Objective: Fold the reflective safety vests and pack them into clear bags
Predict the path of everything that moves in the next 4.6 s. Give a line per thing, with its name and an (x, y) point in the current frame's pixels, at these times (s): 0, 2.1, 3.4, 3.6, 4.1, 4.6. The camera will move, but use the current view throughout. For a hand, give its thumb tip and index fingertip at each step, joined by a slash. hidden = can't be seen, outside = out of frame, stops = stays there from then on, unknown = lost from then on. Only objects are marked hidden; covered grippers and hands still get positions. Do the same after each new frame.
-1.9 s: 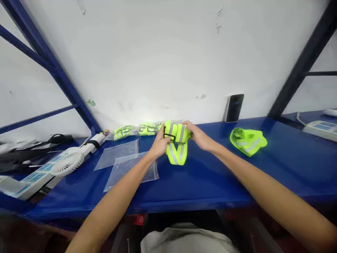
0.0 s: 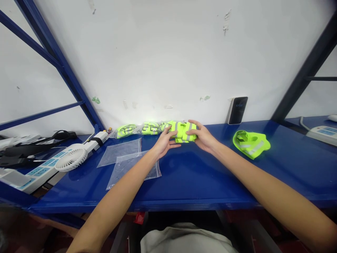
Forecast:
neon yellow reflective vest: (182, 131) (184, 135) (181, 142) (181, 142) (180, 142) (177, 148)
clear zip bag: (134, 169) (134, 169) (145, 161) (145, 153) (145, 152) (147, 154)
left hand: (179, 131)/(176, 126) (181, 151)/(175, 131) (168, 170)/(168, 146) (170, 160)/(168, 139) (173, 158)/(172, 136) (178, 166)/(181, 144)
right hand: (187, 133)/(188, 120) (180, 138)/(184, 131) (178, 142)/(182, 133) (178, 139)/(180, 134) (177, 138)/(179, 134) (173, 146)/(176, 140)

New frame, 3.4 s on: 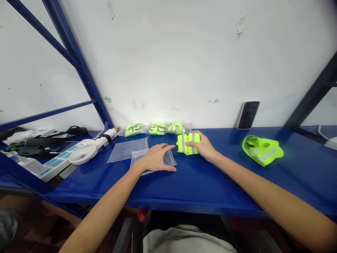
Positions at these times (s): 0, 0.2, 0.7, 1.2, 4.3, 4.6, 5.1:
neon yellow reflective vest: (189, 143) (189, 143) (188, 143) (185, 150) (166, 156) (181, 158) (186, 163)
clear zip bag: (153, 160) (154, 152) (154, 151) (156, 153) (174, 153) (181, 156) (187, 160)
left hand: (175, 171)/(176, 147) (177, 161)/(177, 140) (180, 159)/(181, 137) (185, 167)/(190, 146) (181, 140)/(175, 147) unknown
right hand: (186, 144)/(190, 135) (186, 140)/(188, 136) (185, 139)/(188, 135) (182, 147)/(185, 142) (194, 131)/(190, 126) (191, 136)/(193, 138) (189, 144)/(189, 143)

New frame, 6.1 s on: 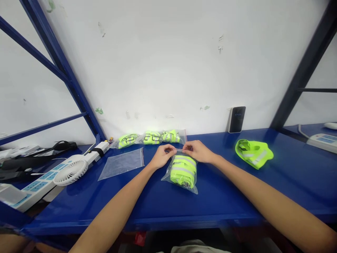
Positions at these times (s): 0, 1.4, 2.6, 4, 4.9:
neon yellow reflective vest: (183, 171) (184, 177) (172, 168) (195, 134) (195, 134)
clear zip bag: (182, 170) (183, 178) (171, 166) (198, 135) (198, 135)
neon yellow reflective vest: (254, 153) (254, 153) (254, 153) (254, 153) (179, 161)
left hand: (178, 151)/(177, 153) (180, 154)/(178, 156) (166, 143)/(165, 145) (149, 150)/(144, 154) (172, 151)/(176, 149)
right hand: (183, 152)/(183, 154) (185, 155)/(186, 158) (184, 148)/(187, 148) (221, 130)/(218, 125) (193, 165)/(187, 144)

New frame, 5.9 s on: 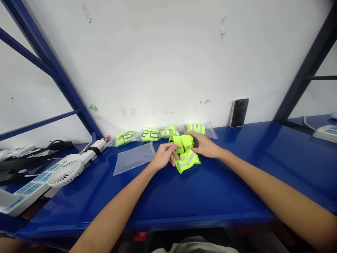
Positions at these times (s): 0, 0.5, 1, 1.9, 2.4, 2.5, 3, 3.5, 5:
neon yellow reflective vest: (184, 153) (181, 158) (183, 169) (188, 177) (189, 188) (190, 188) (192, 193) (191, 195) (183, 151)
left hand: (177, 145)/(181, 151) (178, 151)/(179, 136) (170, 136)/(167, 138) (184, 153)/(181, 132) (173, 137)/(170, 136) (173, 137)/(169, 135) (174, 140)/(169, 131) (175, 143)/(172, 132) (174, 70)/(164, 65)
right hand: (188, 148)/(184, 135) (189, 138)/(191, 142) (194, 131)/(192, 122) (189, 134)/(186, 132) (183, 146)/(182, 127) (185, 149)/(181, 128) (186, 137)/(188, 143) (186, 137)/(185, 129) (184, 133)/(177, 116)

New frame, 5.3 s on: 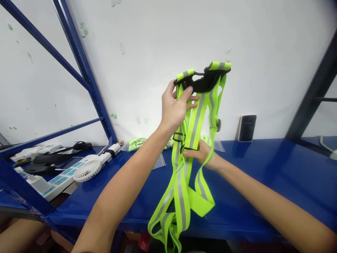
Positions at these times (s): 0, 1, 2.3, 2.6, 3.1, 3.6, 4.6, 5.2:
neon yellow reflective vest: (190, 155) (180, 164) (188, 189) (188, 190) (188, 191) (189, 192) stops
left hand: (194, 83)/(186, 78) (169, 94)/(157, 87) (185, 143)/(185, 131) (184, 142)/(182, 136) (184, 143)/(184, 137) (187, 141)/(186, 136) (192, 150)/(188, 151) (191, 148)/(189, 147)
right hand: (184, 151)/(178, 142) (195, 180)/(185, 169) (199, 142)/(204, 146) (196, 140)/(196, 145) (192, 145)/(195, 135) (196, 147)/(193, 141) (193, 144)/(192, 140) (197, 141)/(196, 138)

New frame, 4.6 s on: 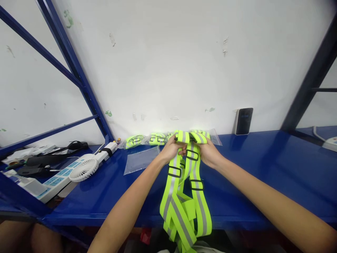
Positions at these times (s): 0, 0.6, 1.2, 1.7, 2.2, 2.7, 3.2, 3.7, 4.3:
neon yellow reflective vest: (185, 188) (187, 189) (189, 190) (190, 189) (193, 187) (193, 191) (194, 192) (194, 188) (196, 187)
left hand: (189, 145)/(185, 146) (188, 143)/(187, 142) (190, 144)/(190, 149) (192, 143)/(190, 142) (187, 140)/(184, 133) (184, 143)/(188, 138) (182, 144)/(182, 132) (186, 144)/(187, 142) (190, 145)/(187, 137)
right hand: (190, 139)/(189, 135) (194, 136)/(193, 133) (198, 147)/(195, 134) (195, 142)/(195, 143) (194, 135)/(191, 144) (196, 131)/(189, 142) (193, 140)/(189, 141) (189, 141)/(186, 136) (193, 139)/(195, 129)

